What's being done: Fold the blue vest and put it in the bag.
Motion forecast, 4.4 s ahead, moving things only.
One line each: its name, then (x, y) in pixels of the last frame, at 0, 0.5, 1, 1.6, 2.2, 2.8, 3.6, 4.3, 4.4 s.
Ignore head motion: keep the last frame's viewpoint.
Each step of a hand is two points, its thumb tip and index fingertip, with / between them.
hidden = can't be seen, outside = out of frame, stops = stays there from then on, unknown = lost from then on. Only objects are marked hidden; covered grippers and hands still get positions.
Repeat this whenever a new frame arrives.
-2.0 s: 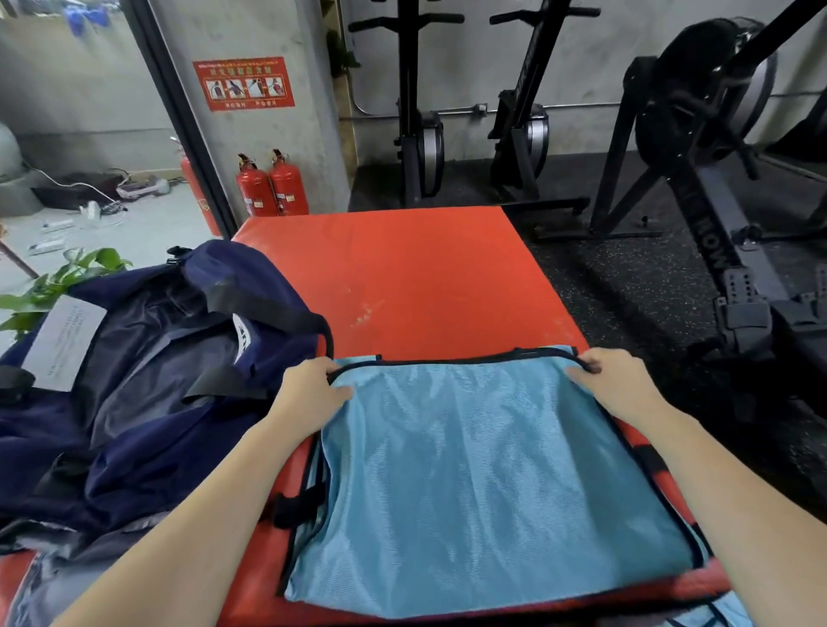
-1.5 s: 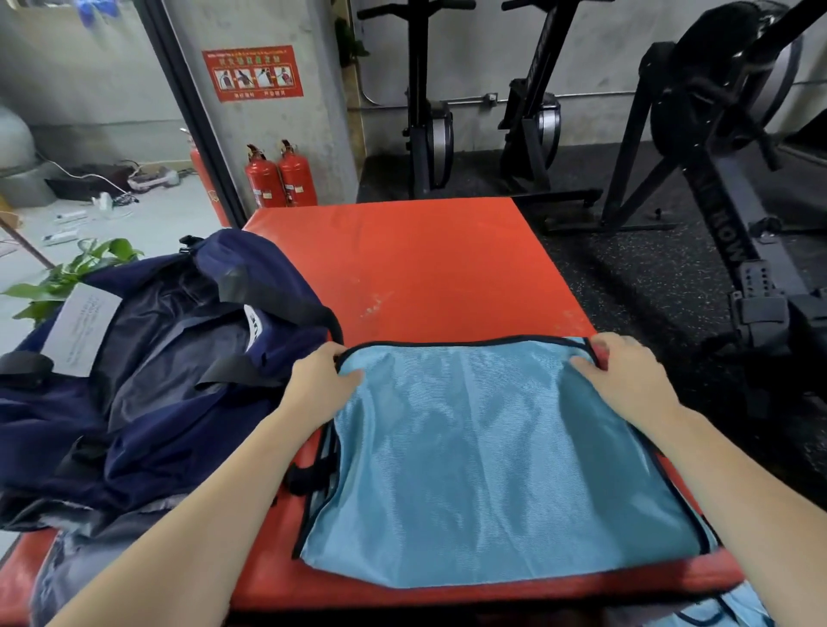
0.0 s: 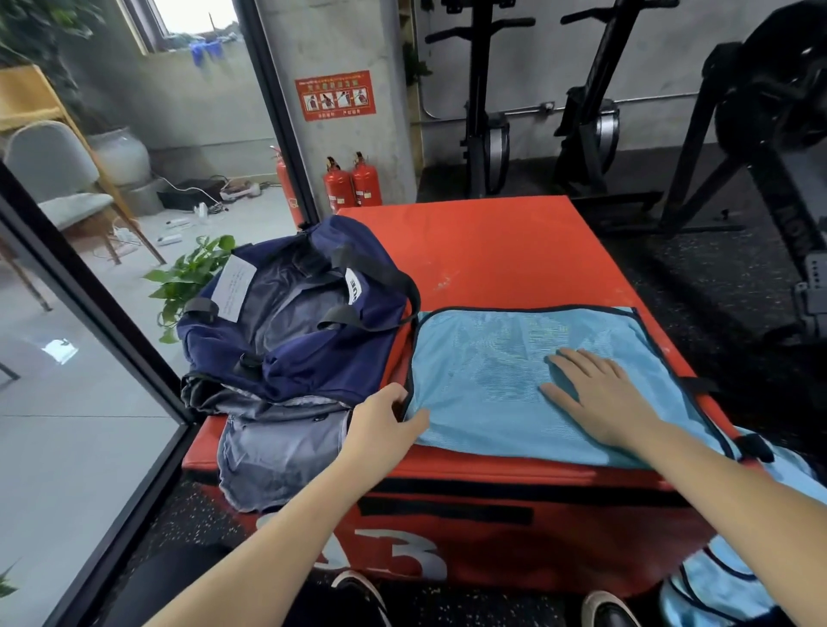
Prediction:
light blue vest with black trim: (549, 384) (548, 383) (540, 386) (540, 386) (540, 386) (540, 386) (549, 398) (564, 359) (574, 349)
left hand: (423, 408)/(395, 417) (426, 419)/(405, 403) (371, 411)/(359, 405) (382, 421)/(391, 408) (368, 403)/(398, 362) (465, 392)/(437, 360) (497, 547)/(459, 487) (490, 384)/(454, 354) (491, 362)/(462, 333)
right hand: (547, 385)/(551, 352) (547, 384)/(552, 353) (547, 385)/(551, 354) (547, 384)/(551, 353) (546, 384)/(555, 348) (609, 395)/(618, 357) (681, 488)/(684, 468) (698, 466)/(696, 459) (690, 450)/(691, 456)

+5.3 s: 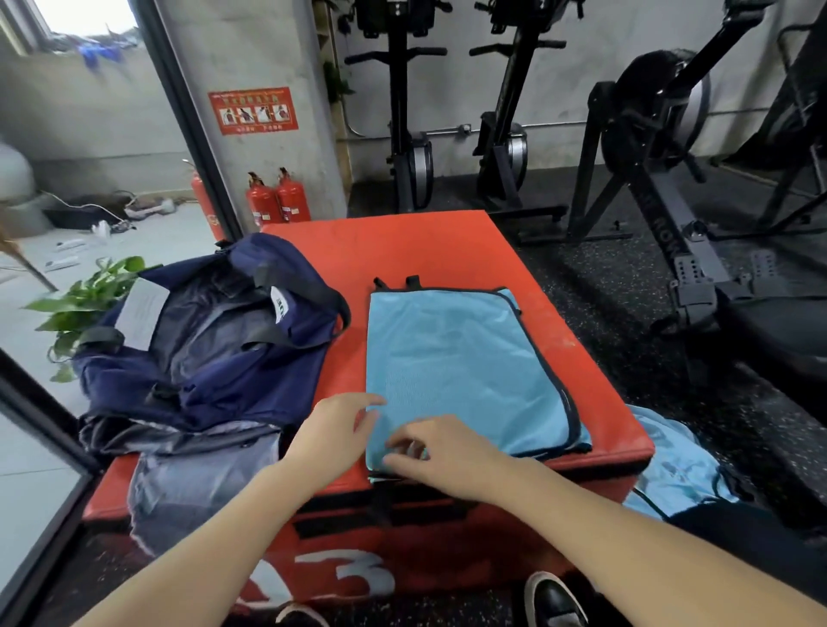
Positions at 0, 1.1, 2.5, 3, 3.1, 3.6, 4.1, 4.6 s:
light blue vest with black trim: (463, 372) (460, 390) (463, 413) (461, 411) (462, 414) (475, 411) (455, 400) (456, 391)
left hand: (370, 414)/(383, 400) (381, 458)/(376, 457) (403, 359)/(386, 339) (408, 334)/(385, 310) (409, 347)/(401, 327) (392, 342)/(391, 341) (464, 349)/(449, 334) (466, 373)/(466, 361)
right hand: (384, 459)/(388, 449) (574, 436)/(578, 441) (448, 354)/(457, 347) (439, 334)/(446, 311) (443, 356)/(442, 329) (501, 350)/(502, 353) (513, 393)/(524, 394) (505, 416)/(509, 406)

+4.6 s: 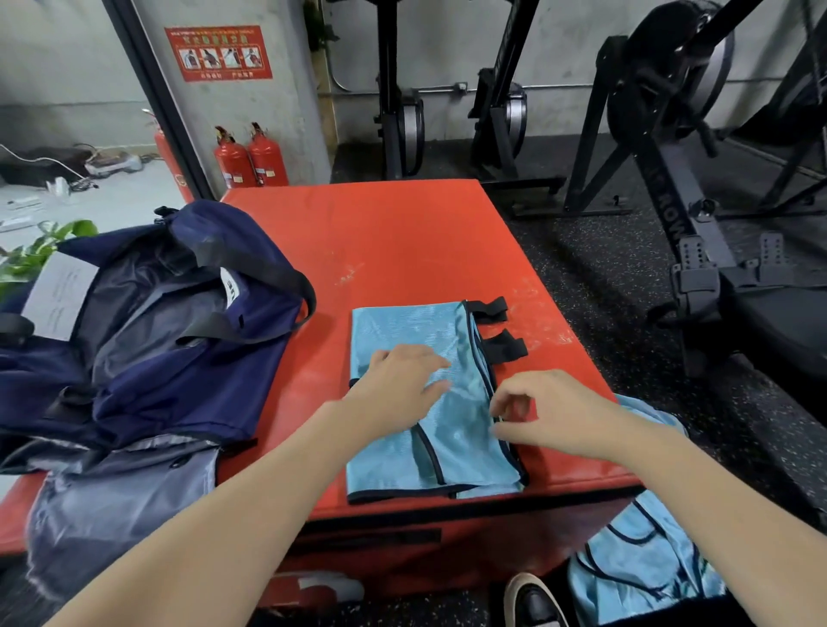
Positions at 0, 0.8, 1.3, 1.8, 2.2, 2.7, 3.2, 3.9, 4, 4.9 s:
light blue vest with black trim: (433, 401) (426, 397) (448, 390) (445, 383) (442, 385) (433, 382) (453, 365) (448, 355) (448, 349) (453, 385)
left hand: (446, 377)/(447, 361) (387, 493)/(400, 473) (391, 365)/(393, 366) (389, 366)/(374, 350) (373, 372)/(381, 360) (393, 356)/(414, 356) (424, 408)/(425, 394) (435, 406)/(431, 402) (432, 390)/(429, 390) (413, 360)/(414, 361)
right hand: (489, 435)/(495, 422) (498, 464)/(501, 466) (492, 342)/(491, 345) (468, 335)/(472, 339) (464, 330)/(471, 335) (434, 378)/(464, 400) (487, 352)/(487, 359) (446, 407)/(450, 406) (449, 409)/(457, 391) (473, 350)/(485, 350)

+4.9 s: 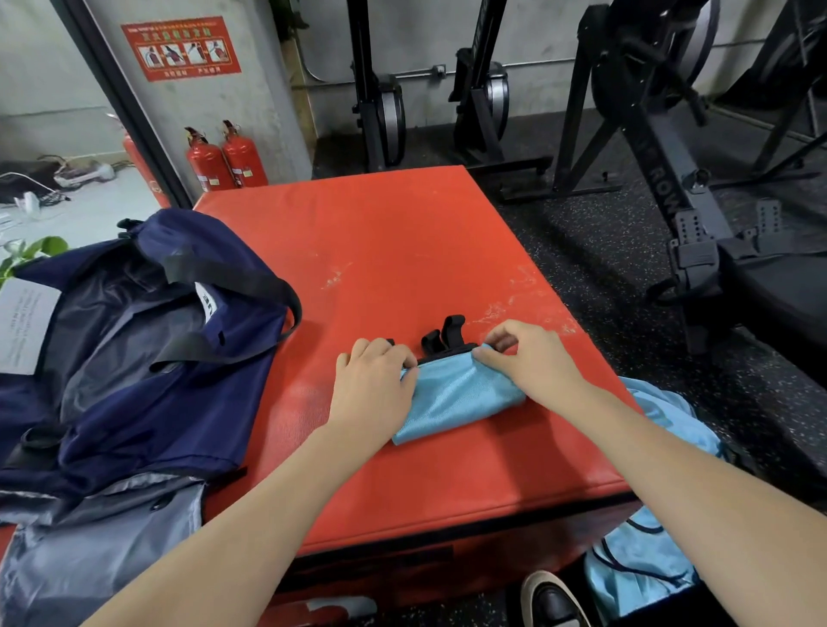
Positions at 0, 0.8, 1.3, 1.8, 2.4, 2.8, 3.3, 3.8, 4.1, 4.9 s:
light blue vest with black trim: (455, 390) (443, 396) (408, 403) (263, 373) (63, 326) (124, 296) (146, 296) (173, 283) (178, 286) (166, 286)
left hand: (410, 367)/(411, 368) (445, 401)/(419, 436) (388, 378)/(399, 360) (213, 361)/(226, 347) outside (59, 299)/(69, 283) (99, 312)/(101, 291) (131, 308)/(134, 280) (137, 310)/(139, 286) (113, 344)/(136, 311)
right hand: (473, 351)/(486, 349) (444, 381)/(463, 362) (412, 392)/(400, 376) (301, 382)/(304, 366) (118, 323)/(138, 332) (167, 302)/(161, 306) (179, 290)/(184, 298) (198, 271)/(208, 273) (207, 276)/(227, 289) (208, 330)/(207, 323)

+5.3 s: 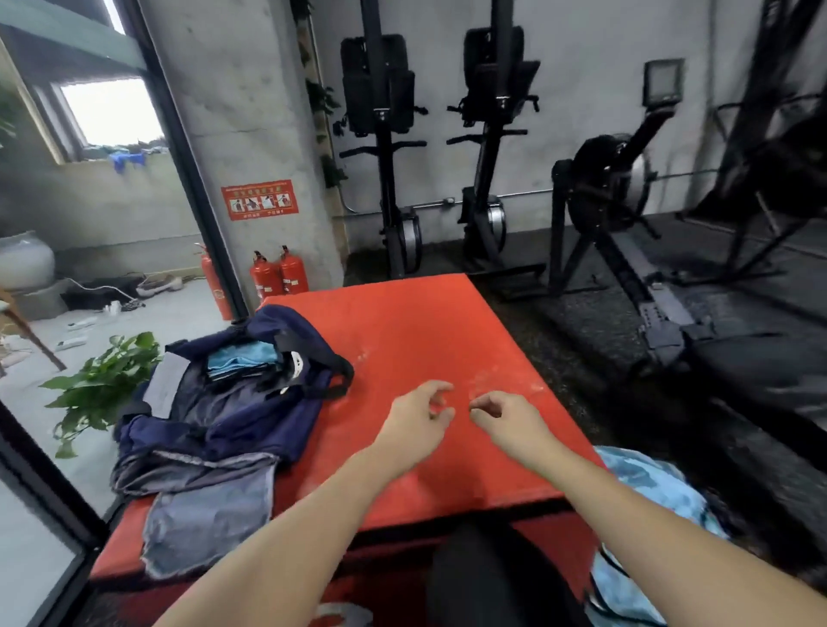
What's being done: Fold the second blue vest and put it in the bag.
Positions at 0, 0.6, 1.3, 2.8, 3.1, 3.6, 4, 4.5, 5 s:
light blue vest with black trim: (653, 504) (653, 504) (649, 521) (776, 350) (681, 255) (440, 229) (371, 246) (421, 253) (410, 240)
left hand: (451, 411)/(455, 388) (679, 559)/(672, 540) (639, 563)/(621, 541) (733, 173)/(717, 190) (561, 6)/(571, 27) outside (262, 37)/(251, 45) (253, 191)/(230, 186) (217, 44)/(212, 40)
right hand: (472, 417)/(466, 414) (706, 546)/(706, 555) (665, 562)/(671, 556) (808, 85)/(798, 83) outside outside outside outside outside

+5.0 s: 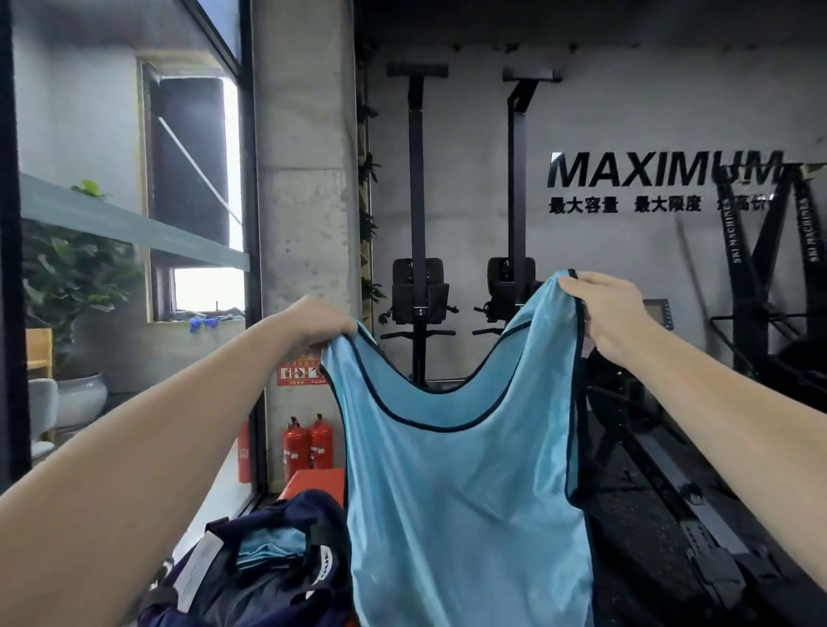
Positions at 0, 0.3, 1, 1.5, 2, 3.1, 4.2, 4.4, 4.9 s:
light blue vest with black trim: (465, 485) (447, 485) (442, 516) (444, 622) (436, 626) (437, 610) (449, 612) (457, 596) (457, 616)
left hand: (351, 340)/(348, 336) (379, 315)/(376, 311) (397, 390)/(402, 389) (411, 559)/(420, 546) outside outside (394, 571)/(394, 574) (365, 510)/(372, 515) outside
right hand: (556, 282)/(557, 277) (536, 282)/(543, 276) (480, 413)/(487, 391) (487, 563)/(486, 546) outside outside (498, 590)/(499, 587) (529, 524)/(520, 522) outside

